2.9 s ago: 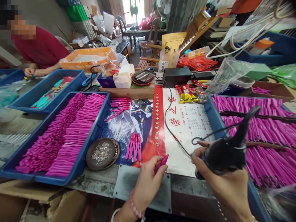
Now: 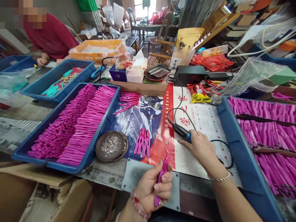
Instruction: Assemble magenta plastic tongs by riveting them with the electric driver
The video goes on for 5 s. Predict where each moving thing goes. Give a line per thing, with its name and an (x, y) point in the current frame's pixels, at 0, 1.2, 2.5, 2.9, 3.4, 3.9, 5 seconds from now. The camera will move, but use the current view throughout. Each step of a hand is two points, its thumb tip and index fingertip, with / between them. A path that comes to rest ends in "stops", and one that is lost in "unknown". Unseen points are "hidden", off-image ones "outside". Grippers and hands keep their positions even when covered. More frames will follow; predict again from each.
magenta plastic tongs: (161, 179) (174, 195) (171, 203) (172, 204) (166, 197) (164, 194) (170, 195)
blue and black corded electric driver: (191, 138) (197, 141) stops
left hand: (165, 164)/(169, 168) (177, 177)/(185, 189) (174, 180)/(181, 194) (174, 183)/(182, 194) (167, 177)/(176, 185) (163, 175)/(173, 181) (169, 175)/(177, 184)
right hand: (181, 139)/(189, 136) (177, 159)/(186, 172) (173, 167)/(184, 181) (174, 172)/(184, 187) (175, 160)/(181, 164) (179, 165)/(185, 172) (174, 168)/(176, 172)

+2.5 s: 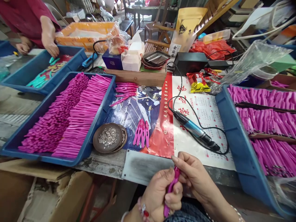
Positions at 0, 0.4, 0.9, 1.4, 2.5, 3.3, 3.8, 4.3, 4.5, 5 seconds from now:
magenta plastic tongs: (171, 188) (171, 190) (166, 183) (164, 181) (170, 181) (172, 182) (173, 182) (176, 185) stops
left hand: (174, 168)/(180, 179) (174, 170)/(181, 180) (167, 165)/(175, 172) (163, 163)/(172, 169) (169, 163)/(176, 171) (170, 164)/(175, 174) (174, 172)/(177, 178) (176, 176)/(178, 181) stops
right hand: (172, 156)/(183, 168) (173, 160)/(182, 174) (174, 149)/(179, 152) (178, 153)/(184, 160) (173, 156)/(175, 160) (181, 171)/(178, 175) (178, 178)/(185, 185) (181, 182)/(182, 185) (184, 183)/(184, 186) (183, 185)/(183, 186)

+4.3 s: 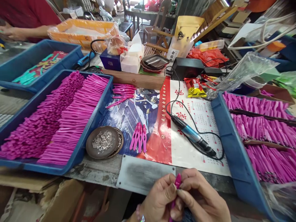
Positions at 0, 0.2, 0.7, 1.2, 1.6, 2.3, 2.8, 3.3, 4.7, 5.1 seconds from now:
magenta plastic tongs: (175, 195) (176, 197) (175, 196) (176, 196) (176, 197) (174, 183) (153, 187) (156, 187) (166, 193) (165, 189)
left hand: (175, 185)/(176, 190) (177, 186)/(178, 191) (175, 184)/(177, 190) (176, 183)/(178, 190) (178, 186)/(183, 190) (170, 173)/(174, 196) (152, 169)/(160, 174) (155, 171)/(165, 177) (163, 171)/(173, 180) (166, 172)/(171, 178)
right hand: (180, 191)/(182, 195) (184, 193)/(184, 197) (182, 194)/(183, 197) (187, 192)/(184, 193) (182, 192)/(186, 184) (173, 175)/(173, 173) (177, 154)/(175, 155) (166, 149)/(168, 152) (182, 150)/(181, 146) (190, 138)/(193, 129)

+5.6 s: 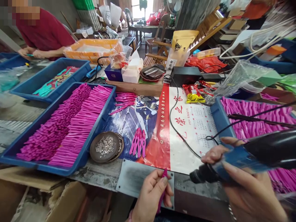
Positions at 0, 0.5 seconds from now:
magenta plastic tongs: (162, 190) (159, 183)
blue and black corded electric driver: (245, 160) (212, 153)
left hand: (167, 176)/(169, 180) (160, 168)/(166, 174)
right hand: (224, 158)/(224, 140) (189, 142)/(204, 135)

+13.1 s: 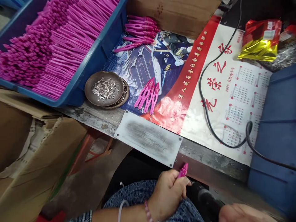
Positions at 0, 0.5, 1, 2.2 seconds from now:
magenta plastic tongs: (179, 178) (181, 176) (188, 181) (185, 176)
blue and black corded electric driver: hidden hidden (281, 205) (229, 157)
left hand: (189, 178)/(186, 193) (189, 178)/(185, 193) (191, 187)/(192, 181) (198, 173)/(192, 175)

